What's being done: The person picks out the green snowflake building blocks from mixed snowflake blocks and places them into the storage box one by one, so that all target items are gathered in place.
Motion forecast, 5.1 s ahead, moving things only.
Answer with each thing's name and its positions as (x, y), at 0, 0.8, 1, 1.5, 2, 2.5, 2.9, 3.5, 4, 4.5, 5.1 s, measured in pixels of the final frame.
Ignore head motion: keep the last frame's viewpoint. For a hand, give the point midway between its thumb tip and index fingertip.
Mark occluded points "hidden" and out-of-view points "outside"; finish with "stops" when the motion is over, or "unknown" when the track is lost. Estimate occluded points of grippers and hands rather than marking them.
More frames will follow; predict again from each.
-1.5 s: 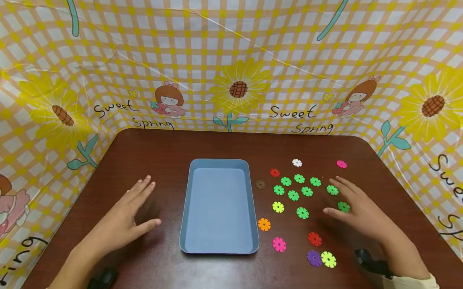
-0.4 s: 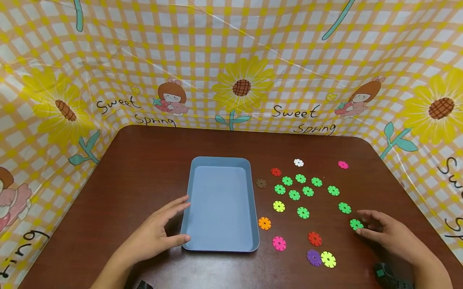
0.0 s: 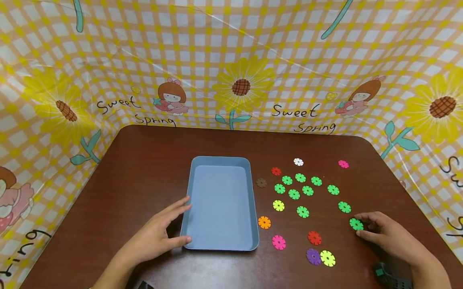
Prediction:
green snowflake block: (356, 224) (356, 225) (355, 222) (354, 222) (353, 221) (350, 218) (347, 217) (341, 219) stops
right hand: (364, 223) (365, 226) (363, 224) (362, 223) (361, 221) (358, 219) (357, 217) (350, 220) stops

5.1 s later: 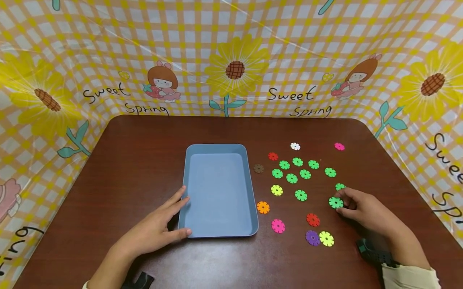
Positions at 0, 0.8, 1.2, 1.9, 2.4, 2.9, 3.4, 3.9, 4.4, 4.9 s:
green snowflake block: (336, 202) (324, 192) (306, 177) (277, 165) (257, 159) (237, 156) (218, 155) (206, 156) (198, 157) (198, 161)
right hand: (345, 203) (334, 193) (317, 179) (289, 167) (270, 161) (251, 157) (233, 155) (220, 156) (213, 157) (212, 161)

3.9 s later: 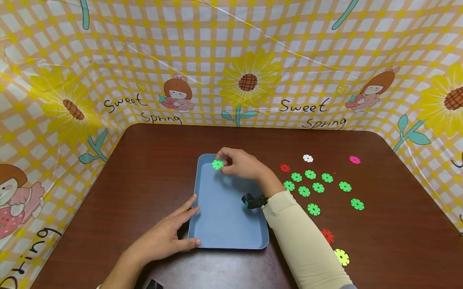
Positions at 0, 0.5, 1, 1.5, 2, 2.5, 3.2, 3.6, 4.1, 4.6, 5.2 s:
green snowflake block: (217, 165) (210, 166) (209, 170) stops
right hand: (231, 165) (224, 166) (223, 170) (222, 169) (223, 169) (223, 169) (223, 170) (225, 167) (241, 166) (284, 178) (325, 195)

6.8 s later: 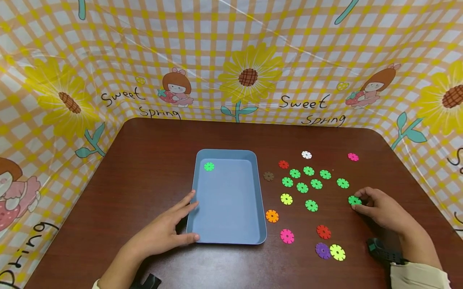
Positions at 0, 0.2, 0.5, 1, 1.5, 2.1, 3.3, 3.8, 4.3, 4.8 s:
green snowflake block: (354, 201) (353, 200) (352, 200) (353, 200) (353, 200) (350, 195) (309, 177) (285, 170) (267, 163) (249, 162)
right hand: (362, 202) (361, 201) (360, 200) (359, 200) (360, 200) (357, 195) (316, 179) (295, 173) (278, 166) (260, 165)

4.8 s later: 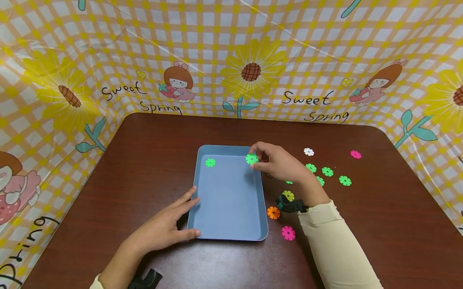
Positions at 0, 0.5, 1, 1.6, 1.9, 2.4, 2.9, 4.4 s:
green snowflake block: (252, 159) (233, 161) (219, 163) (209, 170) (210, 172) stops
right hand: (262, 162) (246, 164) (230, 164) (220, 171) stops

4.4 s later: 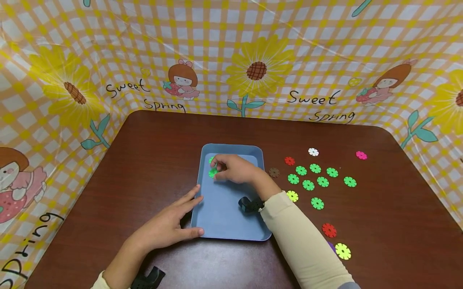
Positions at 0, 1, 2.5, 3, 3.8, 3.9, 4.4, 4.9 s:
right hand: (226, 172) (275, 174) (326, 202) stops

